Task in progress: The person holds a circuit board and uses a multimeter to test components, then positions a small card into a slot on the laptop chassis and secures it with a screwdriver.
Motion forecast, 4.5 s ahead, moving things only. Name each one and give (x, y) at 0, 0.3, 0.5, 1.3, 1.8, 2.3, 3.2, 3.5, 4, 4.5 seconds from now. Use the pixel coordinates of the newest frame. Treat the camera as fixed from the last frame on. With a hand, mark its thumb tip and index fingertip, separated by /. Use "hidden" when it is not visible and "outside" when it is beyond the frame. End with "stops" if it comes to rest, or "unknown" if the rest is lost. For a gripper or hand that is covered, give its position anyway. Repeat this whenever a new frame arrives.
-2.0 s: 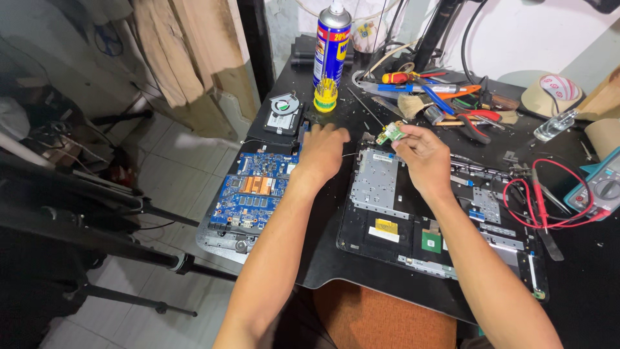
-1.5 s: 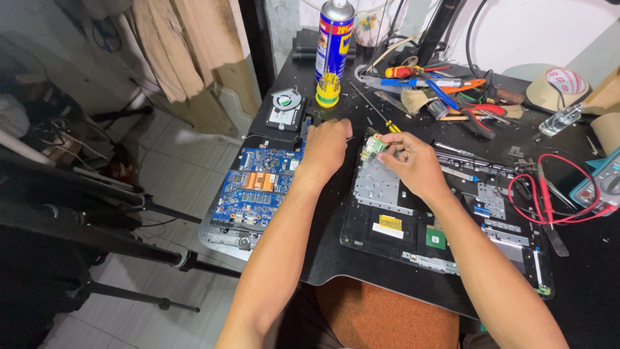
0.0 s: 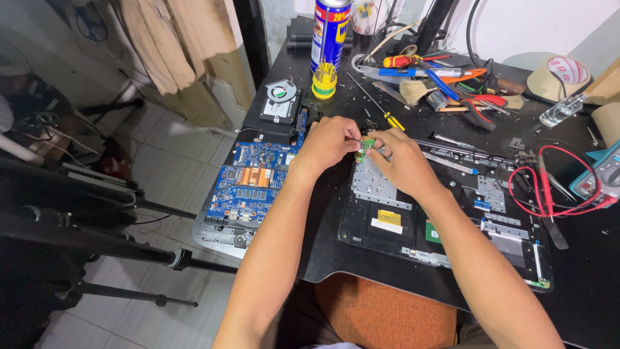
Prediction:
left hand: (358, 146)/(356, 140) (358, 145)/(357, 141) (359, 145)/(357, 142) (344, 139)/(350, 138) (359, 153)/(359, 143) (359, 157)/(362, 147) (356, 152)/(359, 144) (358, 151)/(362, 143) (373, 149)/(369, 140) (369, 145)/(369, 136)
right hand: (369, 155)/(370, 134) (367, 156)/(367, 139) (367, 156)/(367, 139) (363, 158)/(363, 143) (375, 150)/(368, 141) (389, 149)/(378, 140) (413, 157)/(410, 150) (408, 160)/(402, 153) (399, 163)/(395, 154) (399, 163)/(396, 153)

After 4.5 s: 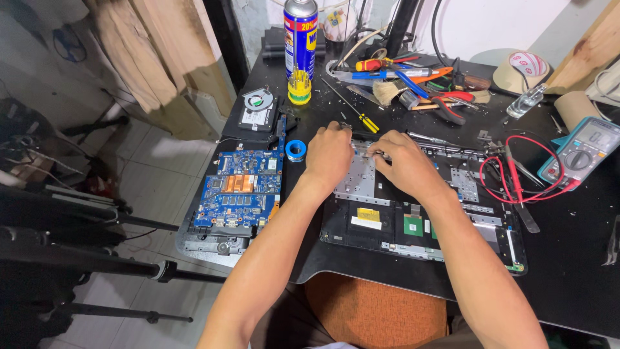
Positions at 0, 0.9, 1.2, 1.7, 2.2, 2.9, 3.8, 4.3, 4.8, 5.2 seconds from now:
left hand: (347, 147)/(346, 138) (322, 139)/(324, 133) (318, 146)/(321, 139) (325, 152)/(330, 139) (335, 158)/(337, 148) (336, 160)/(334, 152) (333, 161)/(331, 152) (333, 159)/(337, 147) stops
right hand: (375, 162)/(371, 152) (375, 155)/(372, 146) (373, 156)/(370, 141) (372, 157)/(370, 142) (370, 158)/(369, 142) (357, 159)/(360, 126) (345, 158)/(347, 125) (340, 171)/(349, 121) (337, 172)/(348, 124) (338, 173)/(349, 126)

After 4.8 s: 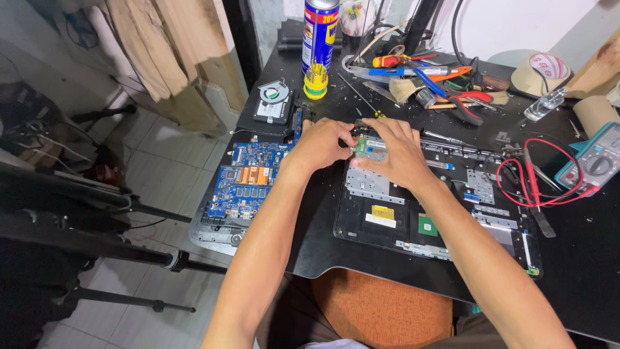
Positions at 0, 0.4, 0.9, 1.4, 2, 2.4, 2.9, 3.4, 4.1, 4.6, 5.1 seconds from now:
left hand: (348, 156)/(353, 147) (349, 157)/(352, 148) (350, 158)/(350, 150) (349, 159)/(347, 137) (350, 160)/(350, 138) (349, 158)/(349, 135) (350, 160)/(348, 136) (348, 160)/(349, 129) (352, 159)/(350, 131) (352, 157)/(352, 145) (382, 145)/(384, 130)
right hand: (353, 169)/(366, 121) (353, 170)/(366, 123) (356, 171)/(365, 132) (356, 171)/(362, 138) (357, 171)/(362, 144) (370, 149)/(368, 139) (364, 143)/(362, 129) (362, 141)/(362, 128) (360, 139)/(365, 129) (375, 131)/(372, 123) (507, 117)/(507, 106)

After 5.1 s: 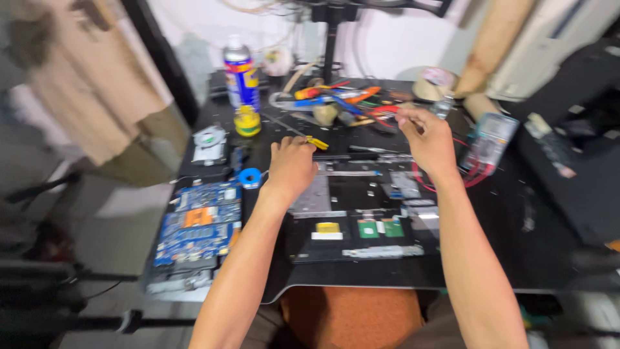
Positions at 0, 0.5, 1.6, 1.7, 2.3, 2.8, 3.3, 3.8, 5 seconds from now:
silver precision screwdriver: (371, 149) (371, 149) (397, 136) (385, 128) (403, 118) (432, 120) (406, 127) (399, 127) (372, 127)
left hand: (314, 166)/(312, 152) (378, 148)/(388, 143) (384, 155)/(381, 154) (378, 154)/(374, 152) (293, 141)/(293, 134) (291, 144)/(293, 139) (296, 146)/(297, 141) (290, 143)/(293, 137) (307, 137)/(304, 128)
right hand: (403, 122)/(401, 113) (475, 149)/(475, 139) (404, 156)/(401, 132) (387, 148)/(383, 129) (388, 115)/(387, 108) (432, 119)/(435, 115) (403, 128)/(405, 122) (395, 130)/(395, 122) (374, 128)/(370, 123)

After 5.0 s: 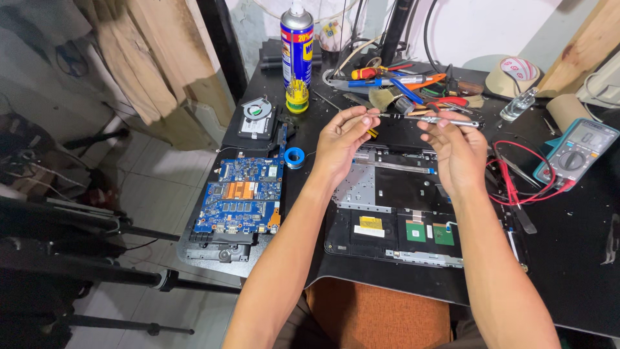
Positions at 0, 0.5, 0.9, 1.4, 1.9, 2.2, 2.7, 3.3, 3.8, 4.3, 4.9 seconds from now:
small green circuit board: (351, 155) (351, 155) (351, 155) (351, 155) (351, 155) (351, 155) (351, 155) (340, 160) stops
silver precision screwdriver: (431, 119) (433, 119) (443, 120) (450, 123) (447, 121) (444, 120) (432, 128) (379, 142) (369, 139) (344, 129) (345, 129)
left hand: (366, 120)/(364, 110) (366, 118)/(369, 113) (376, 126)/(380, 121) (383, 139)/(385, 136) (383, 137)/(383, 133) (382, 137)/(380, 134) (342, 135)/(341, 124) (332, 159)/(334, 147) (335, 161)/(339, 150) stops
right hand: (445, 120)/(442, 114) (446, 121)/(444, 114) (454, 117)/(455, 111) (461, 115)/(467, 104) (457, 116)/(467, 101) (452, 117)/(479, 95) (435, 127)/(488, 103) (375, 147)/(409, 112) (365, 148)/(395, 109) (342, 139)/(350, 94) (344, 138)/(353, 96)

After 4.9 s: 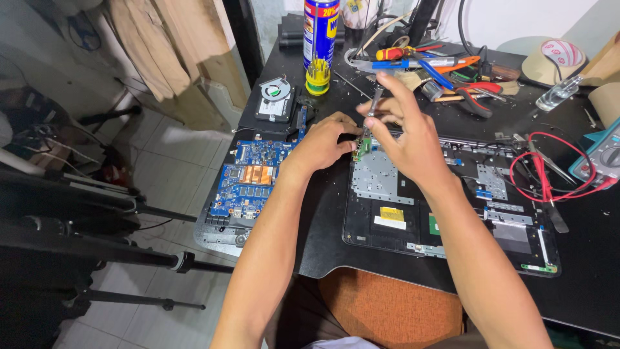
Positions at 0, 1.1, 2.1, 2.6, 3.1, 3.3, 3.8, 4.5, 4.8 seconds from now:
silver precision screwdriver: (371, 113) (374, 113) (370, 111) (371, 111) (374, 109) (374, 110) (376, 110) (375, 111) (434, 89)
right hand: (369, 123)/(383, 76) (364, 128)/(384, 83) (361, 128)/(382, 83) (363, 130)/(380, 84) (363, 128)/(385, 85) (362, 128)/(386, 85) (362, 129)/(386, 84) (362, 129)/(389, 83) (420, 104)/(491, 60)

